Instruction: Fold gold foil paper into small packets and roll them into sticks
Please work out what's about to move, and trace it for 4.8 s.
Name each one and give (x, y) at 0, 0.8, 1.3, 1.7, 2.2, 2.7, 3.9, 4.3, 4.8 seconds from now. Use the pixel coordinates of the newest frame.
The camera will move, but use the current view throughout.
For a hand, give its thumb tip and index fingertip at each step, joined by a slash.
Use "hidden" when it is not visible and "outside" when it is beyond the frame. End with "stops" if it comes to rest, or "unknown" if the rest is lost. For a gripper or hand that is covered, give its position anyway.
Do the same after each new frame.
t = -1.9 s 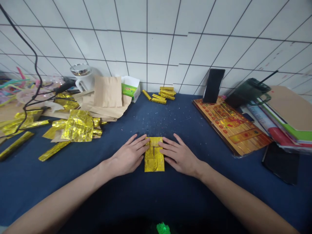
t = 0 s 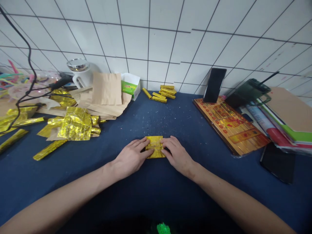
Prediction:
gold foil paper: (156, 147) (155, 149) (154, 149) (156, 148) (155, 149) (156, 150) (158, 151) stops
left hand: (146, 154)/(153, 151) (155, 178)/(157, 157) (154, 180)/(156, 157) (157, 186)/(160, 157) (155, 185)/(159, 156) (154, 164)/(151, 159) (155, 171)/(157, 148) (156, 176)/(155, 146) unknown
right hand: (164, 149)/(161, 151) (161, 154)/(155, 142) (159, 167)/(157, 142) (164, 150)/(157, 138) (157, 148)/(149, 143) (167, 165)/(161, 154) (150, 195)/(150, 156) (160, 193)/(160, 158) (163, 183)/(160, 157)

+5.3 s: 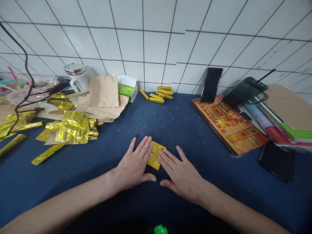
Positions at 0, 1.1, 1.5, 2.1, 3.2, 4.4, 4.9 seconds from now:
gold foil paper: (155, 155) (155, 155) (153, 159) (154, 156) (155, 143) (154, 144) (152, 145)
left hand: (157, 178)/(154, 145) (160, 177)/(155, 145) (157, 174)/(157, 146) (155, 166)/(158, 144) (158, 185)/(160, 149) (159, 201)/(161, 158) (158, 206)/(161, 158)
right hand: (160, 182)/(158, 158) (157, 191)/(157, 157) (147, 173)/(149, 144) (156, 186)/(156, 153) (160, 170)/(156, 151) (152, 156)/(150, 137) (150, 155)/(146, 137)

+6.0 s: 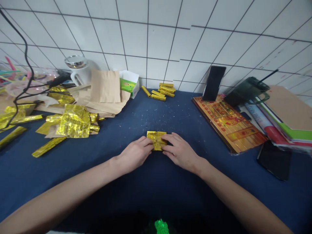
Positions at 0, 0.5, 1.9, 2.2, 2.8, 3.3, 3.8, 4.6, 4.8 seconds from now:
left hand: (151, 150)/(155, 150) (151, 146)/(153, 149) (147, 143)/(151, 146) (145, 152)/(151, 150) (159, 174)/(162, 154) (156, 178)/(162, 150) stops
right hand: (165, 151)/(162, 151) (164, 147)/(162, 151) (164, 147)/(161, 150) (164, 147)/(161, 150) (164, 144)/(160, 135) (164, 141)/(160, 134) (167, 147)/(160, 138) (163, 146)/(160, 135) (164, 146)/(160, 134)

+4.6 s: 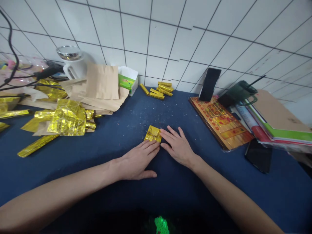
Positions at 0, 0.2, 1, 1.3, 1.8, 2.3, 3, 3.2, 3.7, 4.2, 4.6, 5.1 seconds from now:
left hand: (157, 175)/(161, 148) (157, 175)/(161, 149) (157, 176)/(162, 148) (157, 175)/(161, 149) (158, 175)/(161, 150) (157, 174)/(162, 150) (157, 170)/(157, 154) (157, 170)/(157, 155) (153, 158)/(151, 154) (151, 150)/(152, 150) (151, 144)/(153, 147) (148, 135)/(150, 138)
right hand: (162, 144)/(159, 133) (163, 143)/(159, 132) (166, 153)/(159, 146) (165, 144)/(161, 135) (164, 135)/(161, 130) (159, 141)/(161, 130) (166, 141)/(162, 133) (167, 145)/(159, 140) (166, 149)/(163, 146) (167, 144)/(163, 146) (164, 138)/(162, 142) (163, 135)/(160, 139)

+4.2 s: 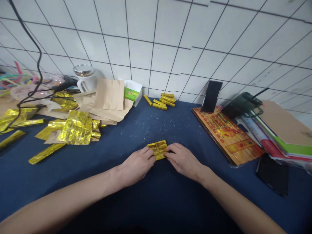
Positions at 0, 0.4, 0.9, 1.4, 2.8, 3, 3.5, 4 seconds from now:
gold foil paper: (157, 150) (158, 148) (158, 145) (157, 147) (156, 147) (156, 148) (158, 141) (167, 149)
left hand: (152, 163)/(153, 163) (153, 156)/(154, 159) (150, 146)/(151, 150) (148, 143)/(150, 146) (151, 145)/(149, 143) (151, 146)/(150, 145) (149, 138)/(150, 140) (155, 149)/(165, 146)
right hand: (168, 156)/(164, 159) (166, 150)/(164, 154) (164, 147)/(161, 150) (164, 143)/(161, 146) (163, 141)/(162, 141) (162, 142)/(163, 142) (165, 138)/(163, 138) (179, 149)/(175, 153)

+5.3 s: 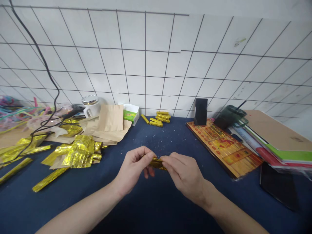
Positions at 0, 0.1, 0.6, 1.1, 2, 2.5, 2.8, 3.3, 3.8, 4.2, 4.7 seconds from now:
gold foil paper: (157, 163) (157, 164) (161, 186) (161, 188) (161, 193) (162, 192) (163, 192) (160, 178) (161, 155) (161, 162) (161, 158)
left hand: (156, 154)/(154, 162) (157, 157)/(156, 164) (163, 177)/(165, 189) (156, 182)/(155, 188) (160, 181)/(157, 187) (157, 181)/(156, 189) (161, 183)/(159, 192) (161, 174)/(157, 178) (157, 157)/(157, 157) (158, 166)/(158, 167) (158, 160)/(160, 157)
right hand: (166, 162)/(160, 164) (167, 163)/(160, 164) (170, 174)/(163, 181) (168, 176)/(165, 183) (164, 177)/(162, 176) (163, 172)/(169, 177) (164, 173)/(170, 179) (163, 160)/(165, 164) (166, 157)/(163, 158) (167, 167)/(164, 170) (167, 164)/(161, 162)

